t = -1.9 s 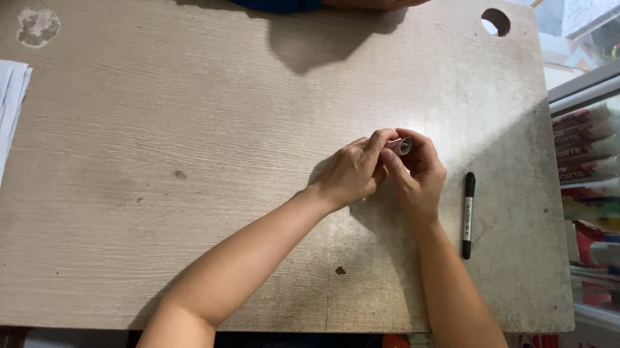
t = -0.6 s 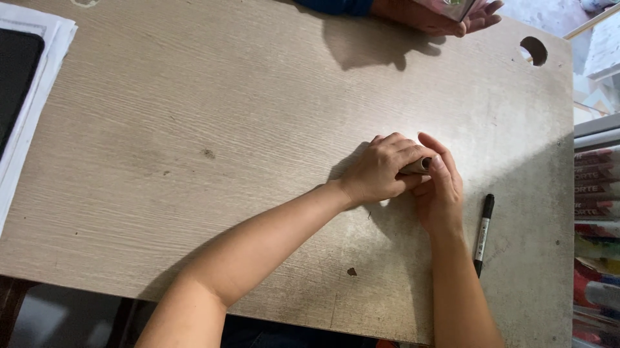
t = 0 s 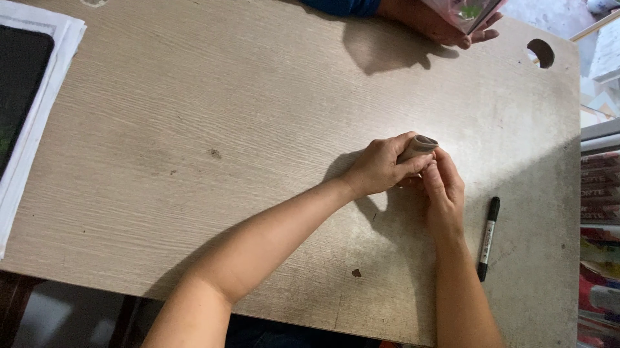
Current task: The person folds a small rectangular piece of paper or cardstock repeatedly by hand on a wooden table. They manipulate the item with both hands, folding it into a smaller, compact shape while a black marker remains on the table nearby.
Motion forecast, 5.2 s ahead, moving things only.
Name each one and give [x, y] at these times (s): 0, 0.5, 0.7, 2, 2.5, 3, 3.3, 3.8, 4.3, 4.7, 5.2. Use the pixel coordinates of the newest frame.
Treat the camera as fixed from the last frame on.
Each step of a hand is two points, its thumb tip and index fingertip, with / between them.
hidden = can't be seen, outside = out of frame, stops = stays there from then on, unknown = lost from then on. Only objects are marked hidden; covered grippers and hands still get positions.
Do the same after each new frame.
folded roll of paper banknotes: [417, 149] [415, 149] [415, 148] [410, 143] [418, 156] [422, 155] [425, 156] [410, 167] [402, 169] stops
left hand: [430, 159]/[426, 154] [426, 158]/[427, 146] [426, 157]/[427, 148] [423, 144]/[427, 140] [432, 153]/[438, 151] [435, 153]/[442, 150] [435, 160]/[441, 158] [427, 171]/[433, 152] [417, 170]/[420, 165] [415, 165]/[422, 164] [413, 167]/[423, 159]
right hand: [432, 165]/[422, 146] [421, 167]/[424, 143] [422, 169]/[425, 143] [421, 171]/[433, 134] [424, 187]/[438, 150] [472, 161]/[537, 138] [435, 173]/[447, 149] [399, 191]/[445, 153] [385, 189]/[420, 147] [387, 187]/[423, 143] [397, 185]/[424, 146]

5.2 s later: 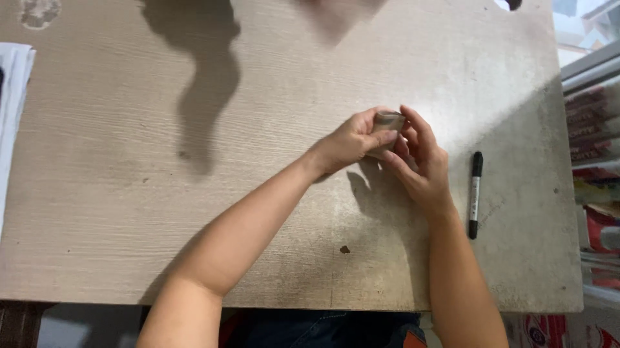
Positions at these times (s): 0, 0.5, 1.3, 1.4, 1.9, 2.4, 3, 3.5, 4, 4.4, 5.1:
folded roll of paper banknotes: [385, 133] [373, 119] [403, 138] [406, 143] [407, 138] [408, 138] [418, 133] [421, 134] [414, 142] [412, 136] [400, 128]
left hand: [397, 130]/[408, 121] [384, 114]/[392, 107] [389, 148]/[422, 118] [386, 153]/[417, 114] [387, 158]/[422, 115] [379, 159]/[427, 115] [382, 108]/[376, 67] [328, 44]/outside [458, 211]/[492, 203] [406, 157]/[413, 113] [391, 134]/[398, 113]
right hand: [384, 151]/[405, 107] [387, 154]/[401, 116] [404, 143]/[404, 125] [402, 145]/[400, 127] [415, 140]/[408, 125] [415, 138]/[405, 129] [435, 125]/[420, 119] [439, 124]/[425, 118] [423, 139]/[413, 135] [432, 129]/[418, 125] [419, 128]/[416, 118]

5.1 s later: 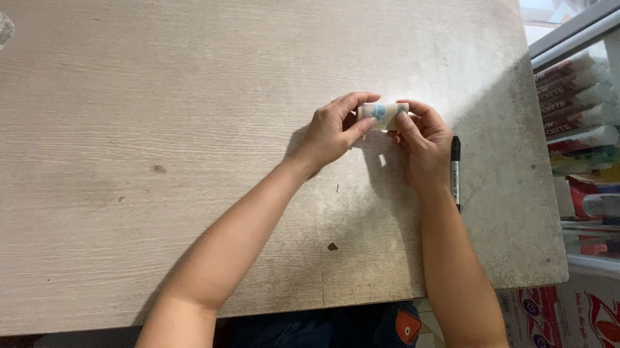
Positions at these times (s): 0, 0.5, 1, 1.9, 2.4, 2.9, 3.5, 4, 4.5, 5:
folded roll of paper banknotes: [384, 116] [383, 116] [382, 119] [382, 116] [384, 123] [383, 121] [380, 124] [382, 129] [385, 123] [385, 121]
left hand: [376, 122]/[380, 100] [383, 128]/[390, 99] [378, 114]/[389, 101] [367, 118]/[384, 101] [361, 124]/[386, 113] [366, 121]/[382, 103] [373, 124]/[386, 108] [366, 124]/[385, 116] [366, 119]/[385, 107] [381, 127]/[382, 120]
right hand: [402, 114]/[399, 105] [407, 115]/[401, 97] [397, 119]/[397, 106] [394, 118]/[393, 110] [418, 110]/[391, 108] [394, 120]/[389, 110] [390, 122]/[388, 110] [391, 126]/[389, 118] [391, 126]/[393, 119] [391, 123]/[401, 105]

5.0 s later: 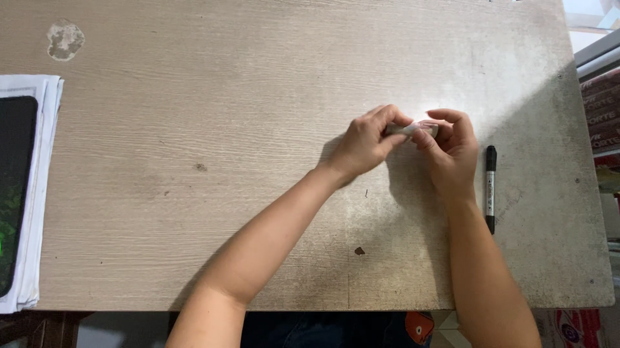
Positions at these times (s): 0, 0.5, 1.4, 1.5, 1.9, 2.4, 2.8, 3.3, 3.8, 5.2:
folded roll of paper banknotes: [412, 130] [409, 141] [407, 139] [406, 139] [406, 139] [407, 139] [404, 142] [408, 140] stops
left hand: [407, 135]/[408, 128] [410, 152]/[421, 119] [406, 145]/[409, 137] [406, 146]/[409, 136] [407, 146]/[408, 142] [407, 152]/[418, 140] [405, 150]/[420, 137] [406, 149]/[412, 142] stops
right hand: [418, 132]/[429, 114] [399, 142]/[430, 112] [405, 135]/[410, 124] [406, 135]/[408, 121] [401, 137]/[402, 120] [398, 144]/[406, 119] [398, 144]/[409, 116] [399, 144]/[402, 123] stops

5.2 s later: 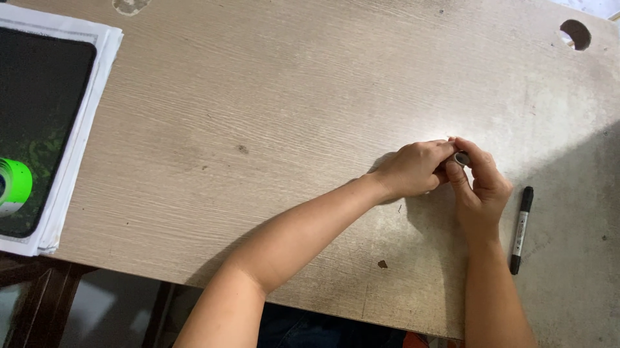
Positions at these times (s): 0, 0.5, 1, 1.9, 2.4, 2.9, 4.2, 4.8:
folded roll of paper banknotes: [456, 159] [457, 157] [452, 157] [455, 157] [438, 138] [438, 136] [444, 151] [439, 161]
left hand: [447, 170]/[454, 160] [452, 171]/[462, 153] [464, 168]/[465, 151] [460, 166]/[465, 153] [456, 140]/[456, 126] [451, 134]/[453, 101] [449, 148]/[462, 151] [449, 160]/[457, 160]
right hand: [448, 160]/[457, 140] [452, 159]/[462, 138] [497, 160]/[469, 131] [481, 157]/[461, 131] [449, 158]/[460, 128] [425, 170]/[462, 120] [420, 179]/[464, 121] [413, 189]/[453, 128]

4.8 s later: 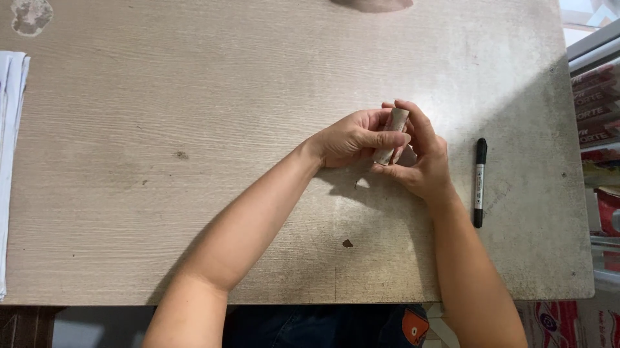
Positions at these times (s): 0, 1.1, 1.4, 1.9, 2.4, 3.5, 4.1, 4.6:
folded roll of paper banknotes: [391, 136] [400, 112] [404, 122] [405, 123] [409, 130] [415, 117] [409, 127] [409, 131]
left hand: [400, 135]/[410, 133] [397, 121]/[408, 104] [389, 120]/[417, 111] [386, 122]/[419, 108] [403, 128]/[432, 113] [401, 123]/[413, 111] [405, 139]/[425, 113] [404, 137]/[415, 126]
right hand: [370, 170]/[399, 100] [414, 127]/[425, 89] [418, 120]/[413, 96] [432, 116]/[408, 98] [426, 115]/[395, 105] [445, 111]/[397, 103] [427, 124]/[402, 99] [428, 122]/[408, 96]

